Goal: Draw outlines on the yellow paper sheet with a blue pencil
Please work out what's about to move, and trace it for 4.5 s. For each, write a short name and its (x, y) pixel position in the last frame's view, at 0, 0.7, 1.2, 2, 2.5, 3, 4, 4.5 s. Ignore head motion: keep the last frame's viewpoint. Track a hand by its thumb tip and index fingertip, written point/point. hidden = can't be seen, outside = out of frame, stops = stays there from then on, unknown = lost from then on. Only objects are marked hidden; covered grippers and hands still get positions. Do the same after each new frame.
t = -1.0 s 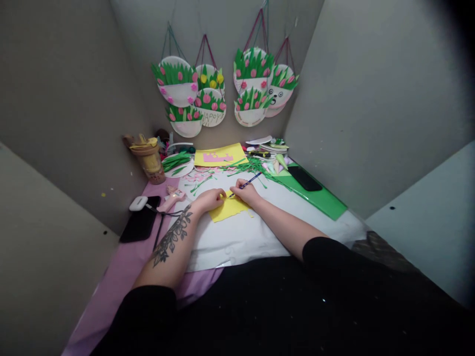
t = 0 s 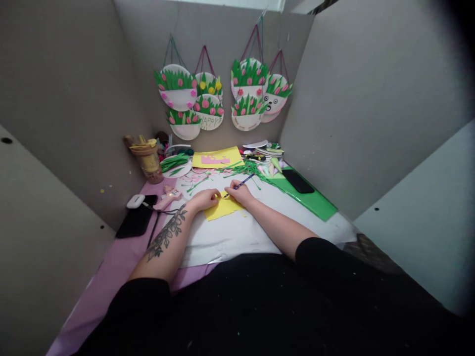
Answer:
small yellow paper sheet: (223, 206) (224, 206) (224, 206) (224, 206) (223, 206) (223, 206) (222, 215) (222, 216)

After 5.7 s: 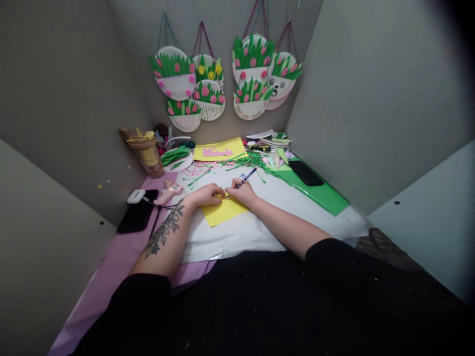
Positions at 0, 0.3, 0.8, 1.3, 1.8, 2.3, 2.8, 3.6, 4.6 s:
blue pencil: (243, 181) (244, 181) (244, 180) (245, 180) (244, 180) (243, 179) (243, 180) (241, 181) (256, 176)
right hand: (228, 189)/(235, 191) (228, 189)/(235, 191) (230, 189)/(235, 191) (231, 189)/(235, 190) (232, 190)/(236, 190) (233, 191)/(237, 191) (232, 192)/(237, 191) (230, 194)/(236, 193) (238, 175)/(247, 181)

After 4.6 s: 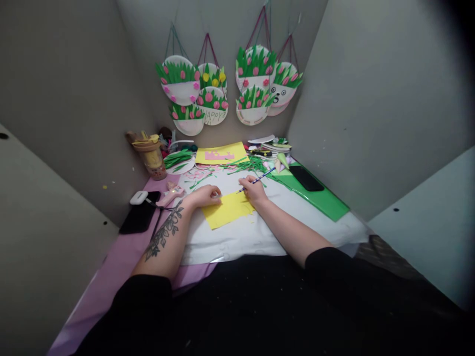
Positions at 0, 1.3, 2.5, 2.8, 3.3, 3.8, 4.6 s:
blue pencil: (257, 180) (251, 185) stops
small yellow paper sheet: (228, 210) (222, 208) (220, 202) stops
pink hot glue gun: (172, 193) (172, 193) (178, 187) (181, 187) (194, 155) (184, 171) (179, 177)
left hand: (220, 203)/(220, 196) (212, 200)/(213, 196) (174, 202)/(171, 193) (180, 200)/(176, 190) (194, 167)/(189, 167) (184, 177)/(180, 177) (171, 180)/(169, 180)
right hand: (239, 178)/(248, 185) (234, 181)/(234, 189) stops

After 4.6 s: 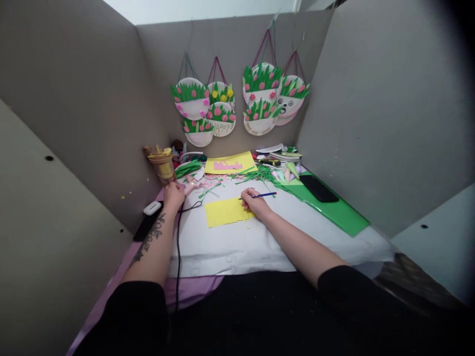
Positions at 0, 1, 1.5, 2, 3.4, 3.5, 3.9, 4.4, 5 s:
left hand: (182, 189)/(180, 188) (173, 205)/(181, 200) (174, 204)/(180, 196) (172, 196)/(175, 193) (224, 204)/(231, 207) stops
right hand: (241, 192)/(244, 198) (242, 191)/(244, 197) (242, 191)/(244, 197) (245, 189)/(245, 196) (238, 199)/(246, 201) (238, 199)/(246, 201) (238, 199)/(246, 201) (238, 200)/(246, 201) (240, 202)/(248, 202)

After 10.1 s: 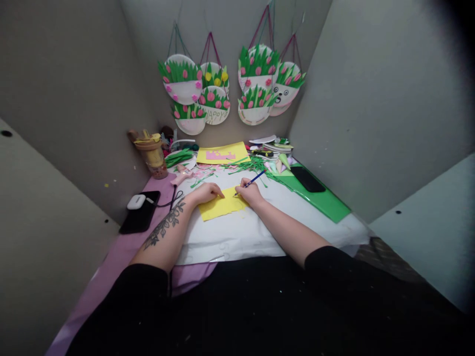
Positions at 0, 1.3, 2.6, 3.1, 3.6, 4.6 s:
right hand: (237, 188)/(243, 189) (231, 188)/(239, 191) (235, 188)/(241, 190) (236, 188)/(242, 190) (237, 189)/(242, 190) (238, 177)/(240, 187)

